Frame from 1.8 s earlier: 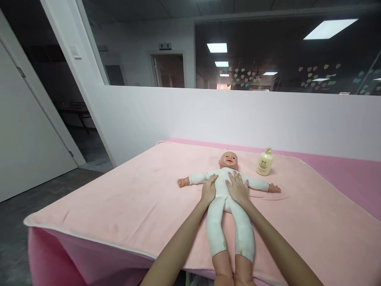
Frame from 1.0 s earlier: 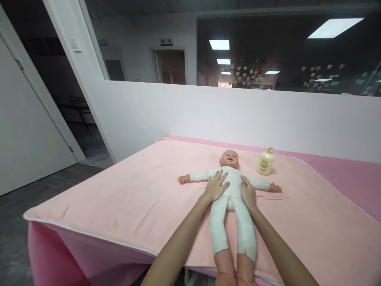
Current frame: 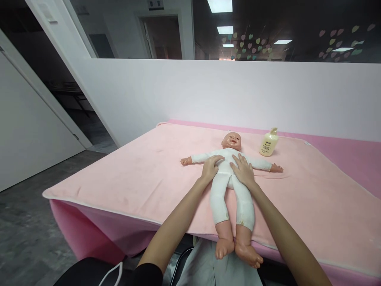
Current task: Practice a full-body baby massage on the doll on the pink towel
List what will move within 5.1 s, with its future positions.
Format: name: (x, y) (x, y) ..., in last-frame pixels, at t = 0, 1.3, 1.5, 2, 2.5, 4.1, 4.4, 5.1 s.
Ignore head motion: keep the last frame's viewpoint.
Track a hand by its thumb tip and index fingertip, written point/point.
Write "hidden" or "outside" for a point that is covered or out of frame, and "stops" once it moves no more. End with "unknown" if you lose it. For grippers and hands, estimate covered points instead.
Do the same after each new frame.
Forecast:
left hand: (215, 165)/(226, 159) (217, 159)/(220, 155) (218, 159)/(220, 155) (242, 165)/(244, 152) (217, 159)/(215, 152) (191, 152)/(192, 144) (225, 162)/(230, 161) (212, 162)/(209, 159)
right hand: (231, 163)/(233, 156) (226, 166)/(227, 158) (239, 162)/(241, 156) (240, 153)/(225, 148) (237, 160)/(235, 155) (294, 164)/(292, 160) (256, 157)/(254, 156) (254, 164)/(253, 162)

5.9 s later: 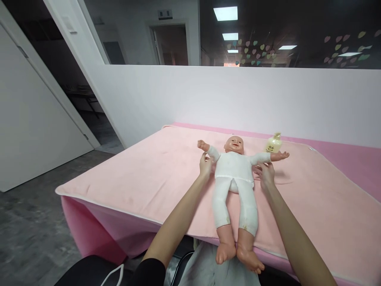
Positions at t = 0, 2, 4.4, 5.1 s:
left hand: (214, 159)/(211, 154) (208, 155)/(209, 156) (218, 159)/(218, 155) unknown
right hand: (258, 162)/(262, 161) (262, 164)/(264, 163) (254, 164)/(254, 159) (293, 169)/(312, 167)

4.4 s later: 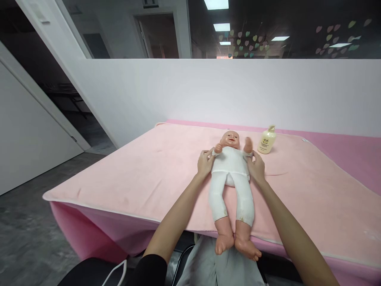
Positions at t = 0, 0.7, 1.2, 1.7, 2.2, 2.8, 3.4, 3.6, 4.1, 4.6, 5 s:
right hand: (249, 157)/(249, 153) (287, 160)/(304, 157) (244, 161)/(240, 159) (246, 161)/(243, 161) (250, 163)/(248, 165) (252, 155)/(254, 153) (250, 154)/(250, 154) (246, 156)/(244, 158) (246, 157)/(243, 162) (249, 160)/(249, 159) (246, 158)/(246, 158)

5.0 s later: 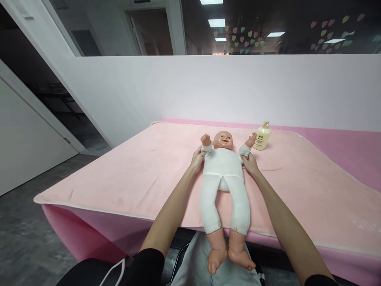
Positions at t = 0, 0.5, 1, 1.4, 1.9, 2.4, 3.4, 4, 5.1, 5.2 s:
right hand: (241, 155)/(241, 155) (241, 156)/(241, 158) (242, 158)/(241, 156) (241, 156)/(240, 158) (242, 161)/(242, 157) (241, 158)/(240, 156) (240, 157)/(241, 157) (242, 160)/(243, 152) (262, 156)/(268, 152) (264, 157)/(270, 154)

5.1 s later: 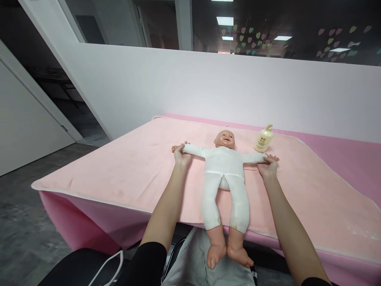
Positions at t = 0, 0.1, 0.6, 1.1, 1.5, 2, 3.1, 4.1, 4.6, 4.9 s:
right hand: (263, 159)/(269, 155) (265, 159)/(271, 156) (270, 159)/(272, 158) (283, 162)/(284, 160) (293, 163)/(294, 159) (248, 162)/(248, 167) (253, 151)/(255, 154) unknown

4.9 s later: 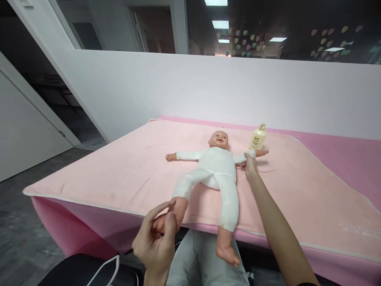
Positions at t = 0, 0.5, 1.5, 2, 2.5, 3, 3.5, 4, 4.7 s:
left hand: (173, 211)/(171, 202) (205, 201)/(206, 199) (175, 221)/(169, 208) (210, 195)/(212, 183) (196, 211)/(204, 199) (187, 226)/(189, 211) (202, 208)/(202, 198) (208, 189)/(211, 183) (179, 261)/(189, 235)
right hand: (243, 154)/(244, 156) (230, 159)/(228, 151) (240, 155)/(242, 156) (232, 162)/(227, 155) unknown

